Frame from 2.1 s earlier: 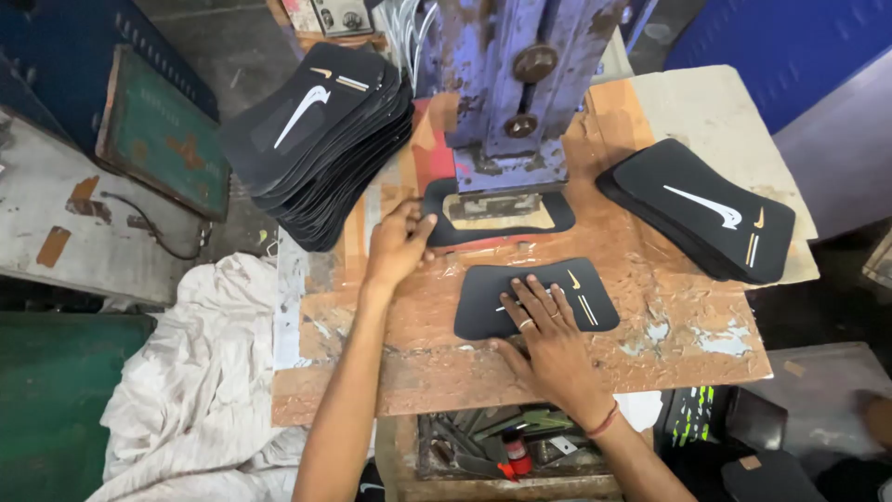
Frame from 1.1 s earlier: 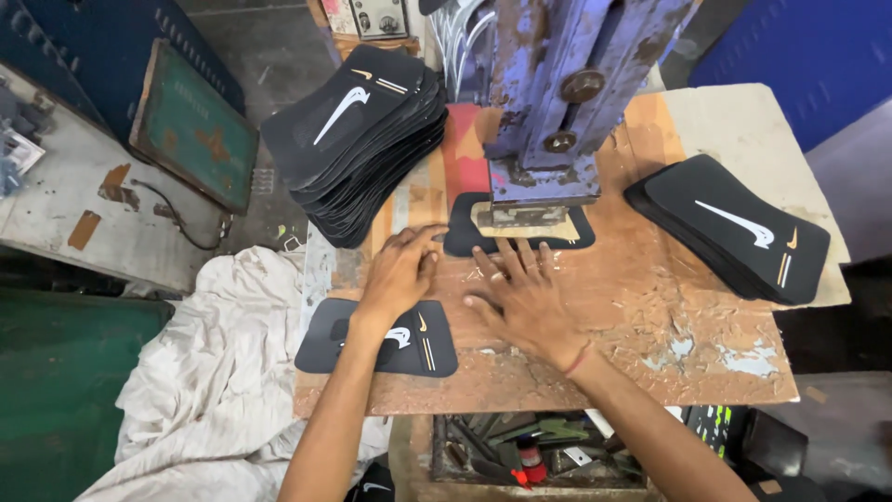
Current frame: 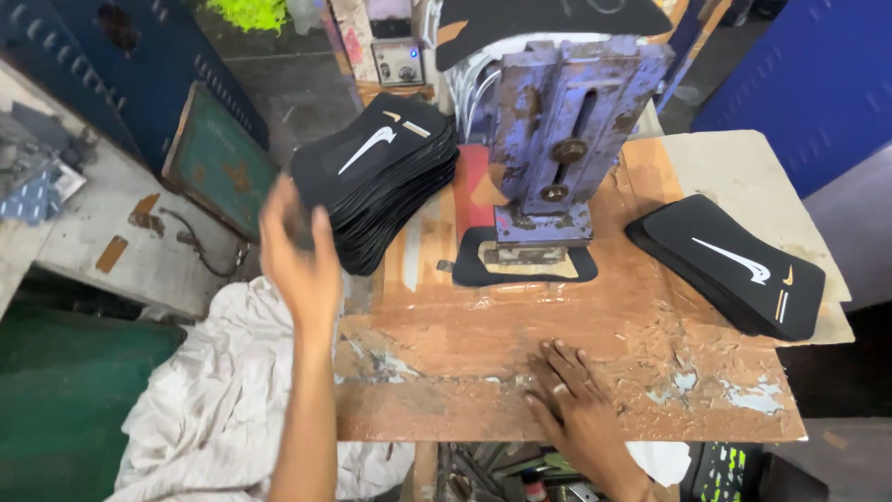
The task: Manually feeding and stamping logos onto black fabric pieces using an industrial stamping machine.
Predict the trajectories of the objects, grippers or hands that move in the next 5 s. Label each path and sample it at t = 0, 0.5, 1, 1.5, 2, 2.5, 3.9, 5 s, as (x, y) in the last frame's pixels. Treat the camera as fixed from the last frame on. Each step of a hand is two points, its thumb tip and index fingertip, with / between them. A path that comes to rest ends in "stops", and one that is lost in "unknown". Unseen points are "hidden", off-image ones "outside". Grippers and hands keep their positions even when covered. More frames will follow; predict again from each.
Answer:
black fabric piece with logo: (524, 258) (524, 258) (524, 258) (524, 258) (530, 253) (412, 375) (412, 366) (361, 153)
black fabric piece with logo: (734, 262) (672, 275) (554, 347) (552, 349) (552, 350) (530, 257) (523, 257) (523, 257)
black fabric piece with logo: hidden (729, 259) (729, 259) (729, 259) (729, 259) (729, 259) (729, 259) (575, 346)
left hand: (318, 213)/(292, 185) (425, 347)/(423, 338) (433, 345)/(431, 337) (434, 336)/(424, 312) (470, 258)/(468, 256) (377, 370)/(379, 360) (359, 355)/(374, 355) (446, 339)/(447, 339)
right hand: (532, 399)/(535, 358) (673, 310)/(671, 272) (528, 376)/(541, 341) (529, 377)/(539, 342) (499, 410)/(510, 360) (473, 328)/(485, 273) (507, 406)/(510, 364) (555, 389)/(564, 353)

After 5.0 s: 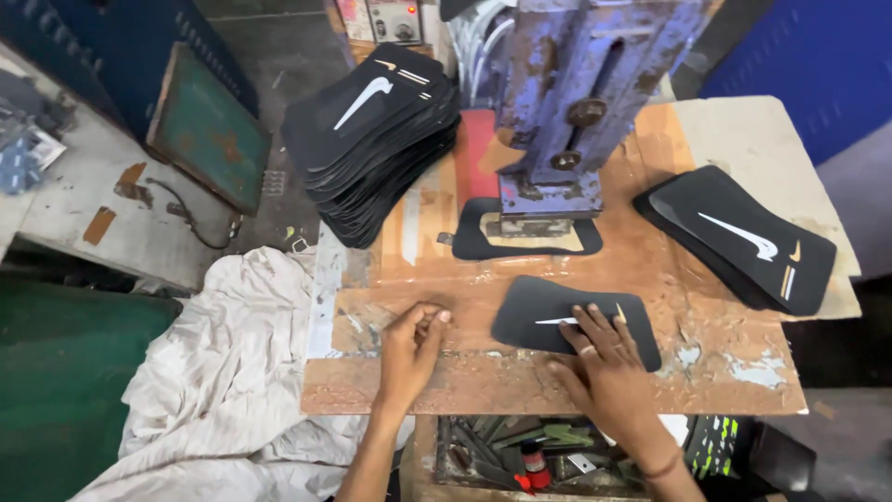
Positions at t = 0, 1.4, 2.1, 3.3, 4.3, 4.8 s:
black fabric piece with logo: (527, 230) (432, 292) (404, 300) stops
black fabric piece with logo: (576, 322) (560, 332) stops
left hand: (444, 315)/(445, 315) (378, 306)/(375, 294) (342, 315)/(343, 305) (342, 314)/(343, 301) (542, 291)/(539, 255) (545, 278)/(540, 260)
right hand: (555, 365)/(565, 329) (541, 358)/(552, 330) (536, 358)/(545, 330) (534, 358)/(542, 330) (562, 281)/(558, 263) (558, 276)/(555, 265)

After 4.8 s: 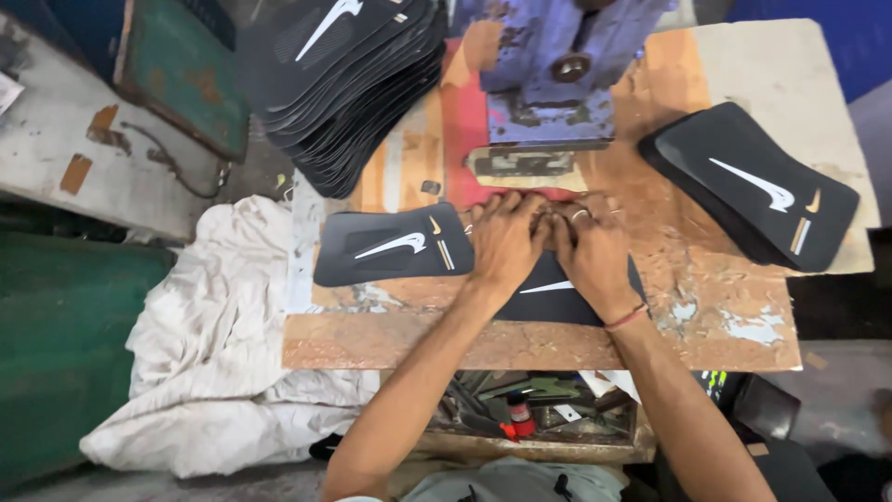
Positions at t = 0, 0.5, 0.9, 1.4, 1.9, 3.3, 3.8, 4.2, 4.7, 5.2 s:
black fabric piece with logo: (393, 245) (393, 245) (393, 245) (358, 256) (356, 261) (279, 27) (316, 24) stops
black fabric piece with logo: (560, 286) (560, 286) (560, 286) (560, 292) (519, 164) (522, 174) stops
black fabric piece with logo: (755, 185) (755, 185) (755, 185) (755, 185) (755, 185) (755, 185) (738, 167) (562, 282) (549, 275) (549, 275)
left hand: (546, 223)/(541, 204) (545, 223)/(542, 208) (548, 233)/(546, 211) (408, 279)/(395, 237) (430, 197)/(446, 169) (227, 61)/(193, 25) (393, 264)/(393, 255) (420, 268)/(420, 268) (420, 269)/(419, 265) (437, 199)/(415, 170)
right hand: (559, 221)/(557, 209) (556, 225)/(553, 214) (563, 234)/(567, 225) (502, 370)/(512, 309) (464, 246)/(474, 188) (519, 318)/(525, 278) (694, 192)/(780, 140) (535, 318)/(554, 268) (526, 303)/(541, 265) (526, 301)/(540, 263)

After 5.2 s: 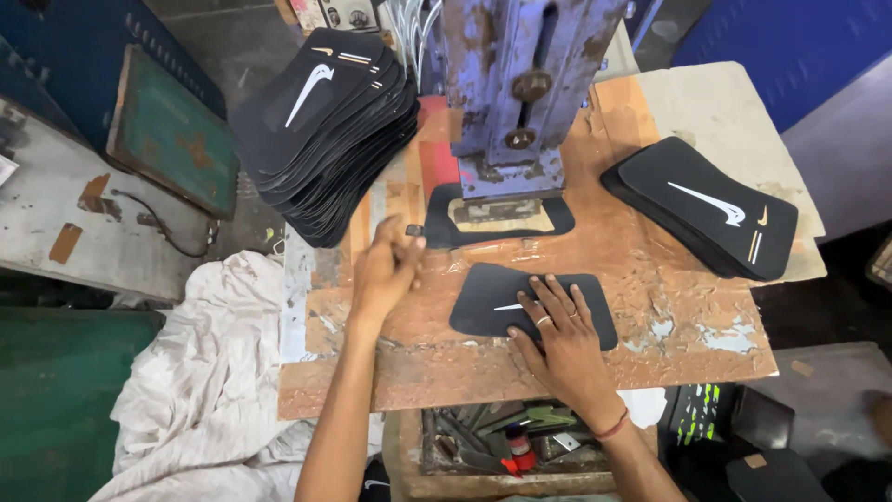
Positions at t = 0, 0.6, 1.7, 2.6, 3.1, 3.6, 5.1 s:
black fabric piece with logo: (499, 215) (375, 321) (382, 315) (284, 123) (301, 106) stops
black fabric piece with logo: (532, 305) (520, 267) (492, 216) stops
black fabric piece with logo: (708, 205) (708, 205) (708, 205) (679, 218) (539, 296) stops
left hand: (422, 244)/(400, 219) (321, 341)/(321, 326) (334, 329)/(339, 315) (216, 146)/(209, 126) unknown
right hand: (514, 334)/(524, 297) (473, 351)/(482, 285) (505, 364)/(504, 316) (656, 243)/(676, 205) (527, 333)/(539, 295) (525, 333)/(537, 295) (526, 327)/(534, 289)

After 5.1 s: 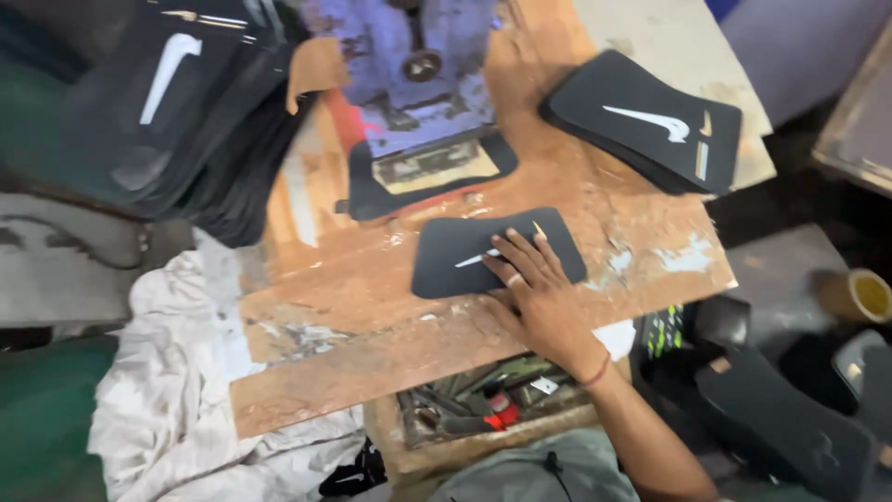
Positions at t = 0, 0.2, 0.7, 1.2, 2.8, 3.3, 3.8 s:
black fabric piece with logo: (432, 172) (432, 172) (392, 232) (318, 289) (176, 53) stops
black fabric piece with logo: (498, 252) (498, 252) (498, 252) (498, 252) (498, 252) (507, 244) (442, 173)
left hand: (298, 356)/(238, 291) (323, 215)/(308, 198) (325, 263)/(321, 252) (246, 322)/(250, 310) (103, 397)/outside unknown
right hand: (487, 299)/(490, 257) (484, 305)/(488, 262) (489, 308)/(490, 270) (478, 309)/(479, 272) (495, 308)/(493, 266) (445, 333)/(460, 265) (388, 266)/(389, 205)

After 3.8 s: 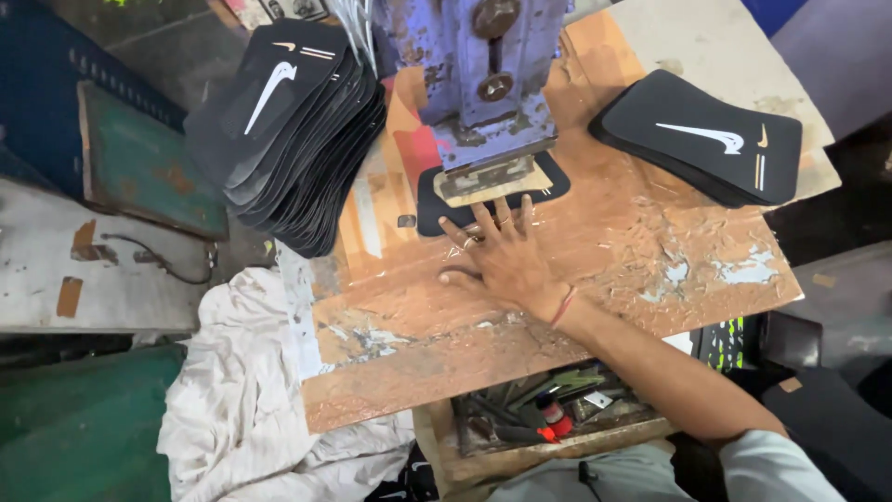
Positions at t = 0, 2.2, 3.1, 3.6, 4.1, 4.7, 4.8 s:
black fabric piece with logo: (492, 192) (474, 199) (474, 199) (485, 190) (396, 343) stops
black fabric piece with logo: (702, 137) (573, 269) (539, 279) (540, 273) (492, 193) (483, 196) (483, 196)
left hand: (408, 454)/(394, 414) (555, 457)/(570, 440) (405, 314)/(394, 297) (429, 210)/(424, 202) (361, 349)/(364, 342) stops
right hand: (443, 279)/(444, 222) (563, 311)/(561, 265) (513, 311)/(520, 271) (505, 326)/(509, 278) (442, 279)/(437, 217) (482, 333)/(473, 278) (502, 343)/(493, 293)

